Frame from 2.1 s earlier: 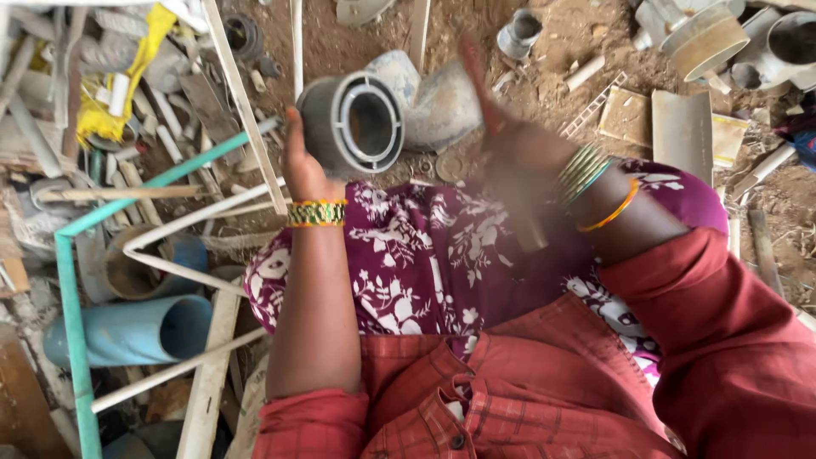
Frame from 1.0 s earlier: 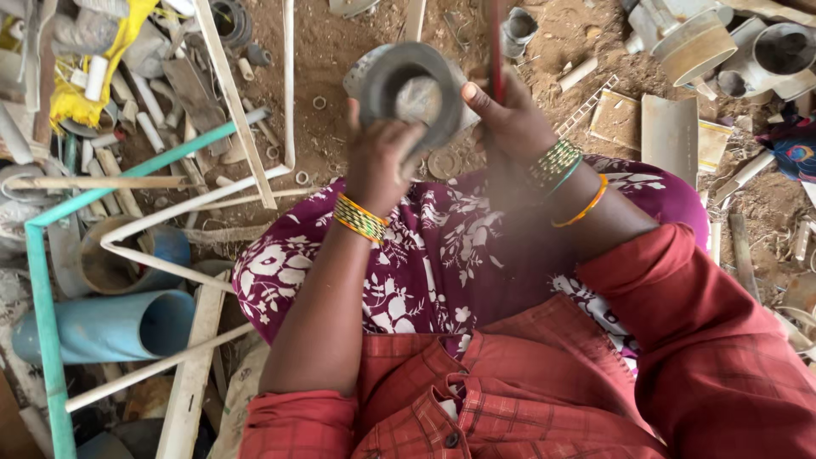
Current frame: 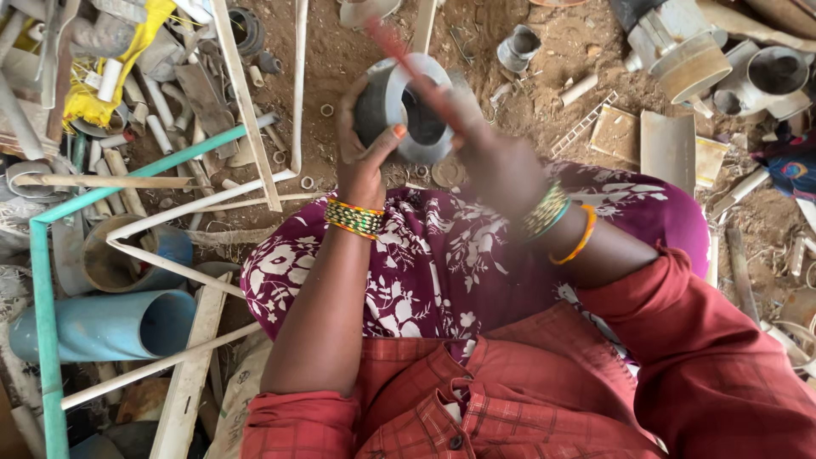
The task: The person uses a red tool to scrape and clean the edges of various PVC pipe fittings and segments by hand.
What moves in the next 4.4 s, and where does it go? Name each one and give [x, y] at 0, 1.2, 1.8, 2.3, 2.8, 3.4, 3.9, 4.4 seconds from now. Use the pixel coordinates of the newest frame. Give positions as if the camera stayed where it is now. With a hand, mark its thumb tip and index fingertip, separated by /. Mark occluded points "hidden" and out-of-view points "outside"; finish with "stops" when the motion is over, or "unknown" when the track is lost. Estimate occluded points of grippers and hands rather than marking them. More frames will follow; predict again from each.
gray round PVC reducer fitting: [403, 110] [370, 113] hidden hidden hidden [417, 101] [403, 106] [401, 109]
red metal tool with wooden handle: [418, 77] [426, 90] hidden hidden hidden [429, 104] [434, 90] [423, 101]
left hand: [403, 136]/[366, 84] [373, 121]/[368, 107] [569, 198]/[568, 181] [570, 209]/[561, 186] [588, 183]/[575, 158] [451, 141]/[428, 116] [428, 150]/[410, 119] [435, 148]/[406, 109]
right hand: [457, 143]/[447, 97] [459, 146]/[444, 112] [443, 181]/[431, 144] unknown

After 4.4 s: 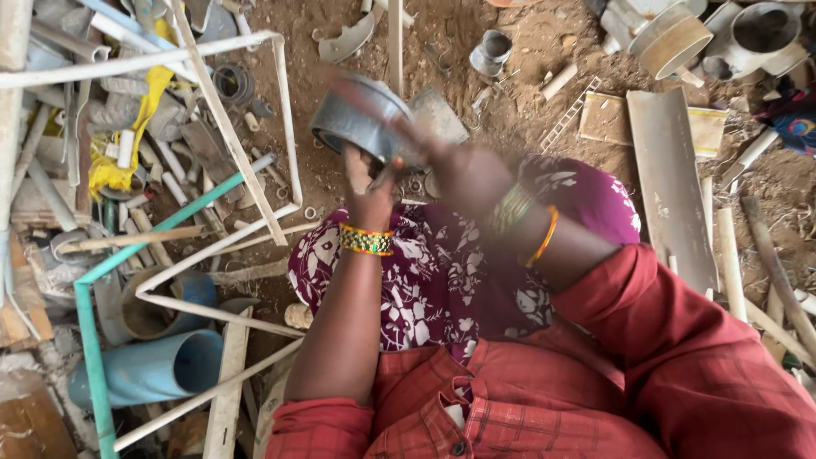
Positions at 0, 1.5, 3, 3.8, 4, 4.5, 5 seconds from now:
gray round PVC reducer fitting: [361, 122] [363, 115] [365, 104] [374, 118] [411, 124] [425, 184] [392, 163]
red metal tool with wooden handle: [380, 112] [387, 80] [353, 133] [439, 77] [436, 77] [409, 146] [450, 71]
left hand: [399, 156]/[367, 121] [399, 160]/[370, 130] [401, 157]/[381, 127] [368, 133]/[375, 117] [400, 148]/[410, 125] [435, 190]/[407, 145] [376, 153]/[382, 142]
right hand: [446, 162]/[407, 128] [437, 137]/[429, 96] [424, 168]/[395, 138] [443, 135]/[453, 103] [432, 150]/[447, 102] [445, 186]/[430, 143] [482, 114]/[472, 92]

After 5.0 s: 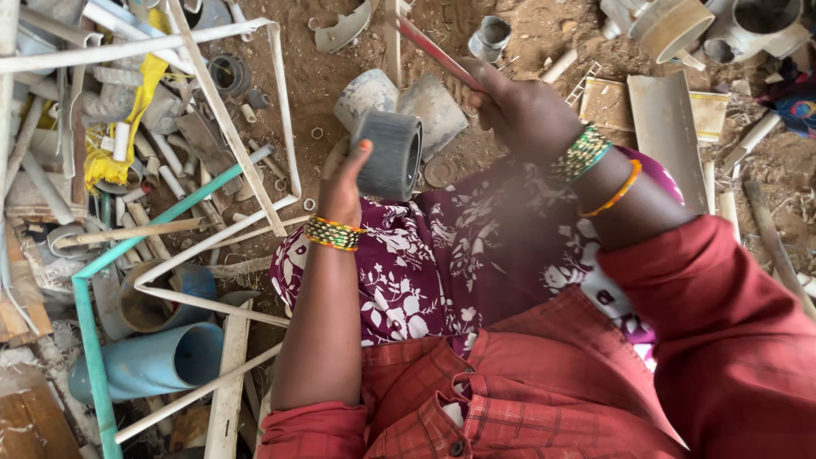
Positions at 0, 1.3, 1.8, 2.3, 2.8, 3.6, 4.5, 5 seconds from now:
gray round PVC reducer fitting: [385, 156] [365, 154] [355, 136] [360, 125] [362, 119] [370, 117] [363, 118] [360, 113]
red metal tool with wooden handle: [442, 57] [390, 146] [421, 77] [360, 144] [370, 108] [371, 119] [375, 92] [370, 114]
left hand: [368, 146]/[375, 134] [328, 157]/[330, 136] [327, 144]/[331, 128] [388, 159]/[375, 129] [397, 150]/[375, 111] [412, 155]/[393, 123] [409, 154]/[393, 131] [405, 149]/[383, 120]
right hand: [477, 102]/[465, 79] [416, 132]/[404, 115] [448, 94]/[431, 58] [421, 148]/[404, 134] [432, 131]/[404, 111] [423, 140]/[398, 108] [412, 133]/[382, 95] [425, 143]/[392, 109]

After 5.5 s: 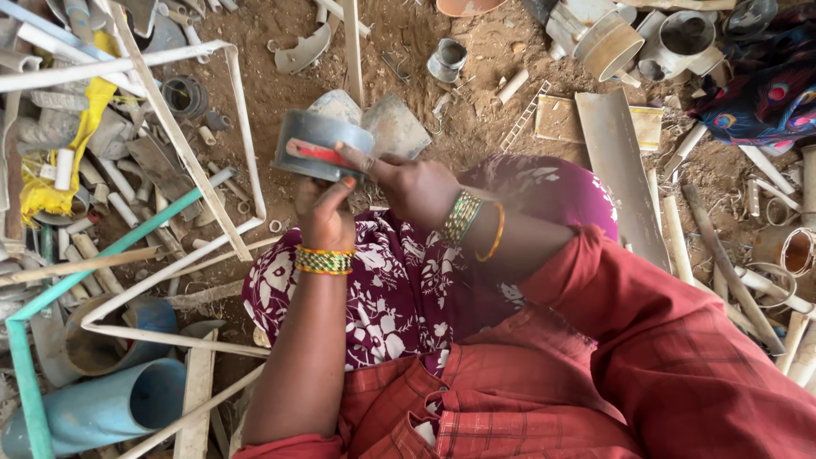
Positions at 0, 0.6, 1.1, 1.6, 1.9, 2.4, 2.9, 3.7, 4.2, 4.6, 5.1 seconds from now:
gray round PVC reducer fitting: [324, 145] [313, 147] [319, 149] [323, 148] [323, 151] [326, 149] [323, 144] [324, 147] [325, 164] [330, 163] [330, 147]
red metal tool with wooden handle: [330, 156] [328, 162] [333, 136] [350, 118] [346, 126] [344, 130] [387, 73] [337, 130] [339, 136] [341, 138] [332, 124]
left hand: [354, 180]/[329, 146] [310, 171]/[297, 142] [315, 167]/[302, 144] [331, 172]/[311, 148] [342, 175]/[323, 151] [358, 178]/[343, 157] [365, 195]/[339, 145] [261, 178]/[322, 132] [255, 182]/[307, 120] [264, 171]/[313, 121] [268, 156]/[323, 116]
right hand: [395, 180]/[352, 142] [387, 175]/[354, 144] [379, 163]/[349, 153] [392, 152]/[359, 114] [395, 164]/[356, 125] [390, 167]/[373, 154] [403, 117]/[405, 60] [388, 169]/[345, 138] [385, 166]/[354, 127] [387, 172]/[355, 126] [371, 162]/[359, 151]

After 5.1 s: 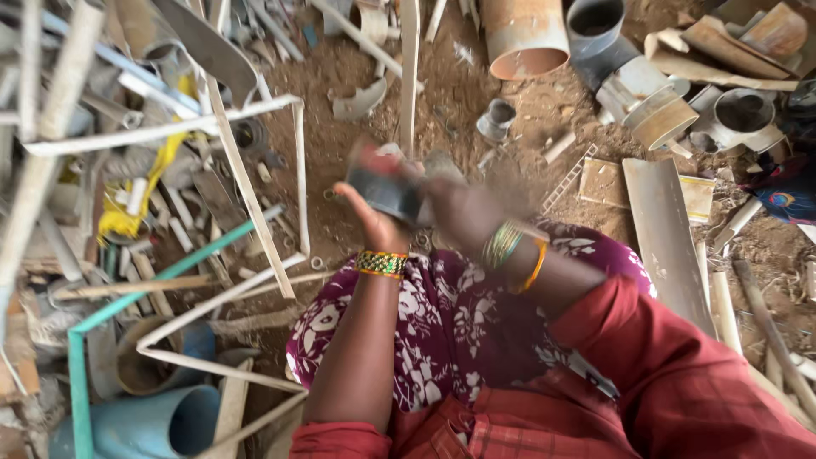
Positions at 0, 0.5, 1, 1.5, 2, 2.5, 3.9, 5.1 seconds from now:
gray round PVC reducer fitting: [386, 186] [395, 183] [395, 183] [386, 180] [385, 171] [384, 170] [389, 156] [386, 161]
red metal tool with wooden handle: [393, 167] [424, 149] [403, 178] [395, 174] [392, 165] [401, 149] [415, 127] [395, 169]
left hand: [334, 190]/[383, 160] [331, 185]/[378, 150] [333, 192]/[387, 155] [359, 189]/[392, 163] [354, 183]/[394, 147] [336, 187]/[365, 160] [418, 192]/[415, 160] [434, 188]/[420, 168]
right hand: [424, 201]/[414, 191] [456, 185]/[442, 141] [450, 204]/[427, 175] [447, 203]/[420, 172] [435, 201]/[412, 159] [445, 193]/[431, 180] [449, 167]/[432, 121] [456, 191]/[443, 178]

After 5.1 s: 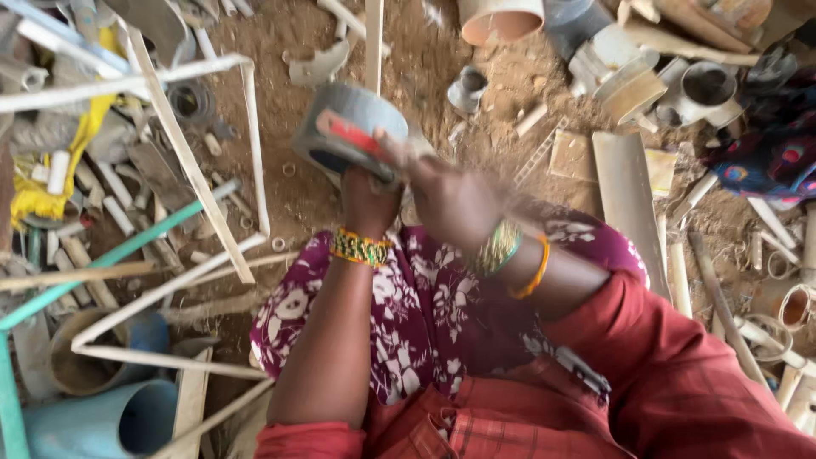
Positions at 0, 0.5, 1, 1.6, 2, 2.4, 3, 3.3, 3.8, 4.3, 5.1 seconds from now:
gray round PVC reducer fitting: [351, 131] [370, 142] [352, 132] [390, 135] [365, 144] [364, 137] [366, 134] [369, 133] [366, 129] [371, 132] [373, 133]
red metal tool with wooden handle: [362, 140] [423, 95] [382, 114] [357, 135] [360, 119] [344, 146] [369, 145] [371, 146] [421, 81] [373, 138] [387, 123]
left hand: [406, 161]/[390, 139] [392, 153]/[387, 143] [400, 165]/[377, 135] [406, 177]/[392, 137] [398, 174]/[362, 117] [400, 180]/[371, 131] [421, 159]/[405, 135] [408, 174]/[387, 122] [404, 175]/[381, 120] [411, 175]/[395, 130] [416, 182]/[391, 122]
right hand: [431, 164]/[416, 149] [456, 138]/[437, 83] [408, 163]/[394, 112] [387, 163]/[363, 117] [394, 179]/[381, 113] [400, 184]/[366, 145] [441, 164]/[394, 134] [442, 161]/[406, 133] [476, 116]/[445, 69] [438, 161]/[402, 127] [438, 154]/[404, 118]

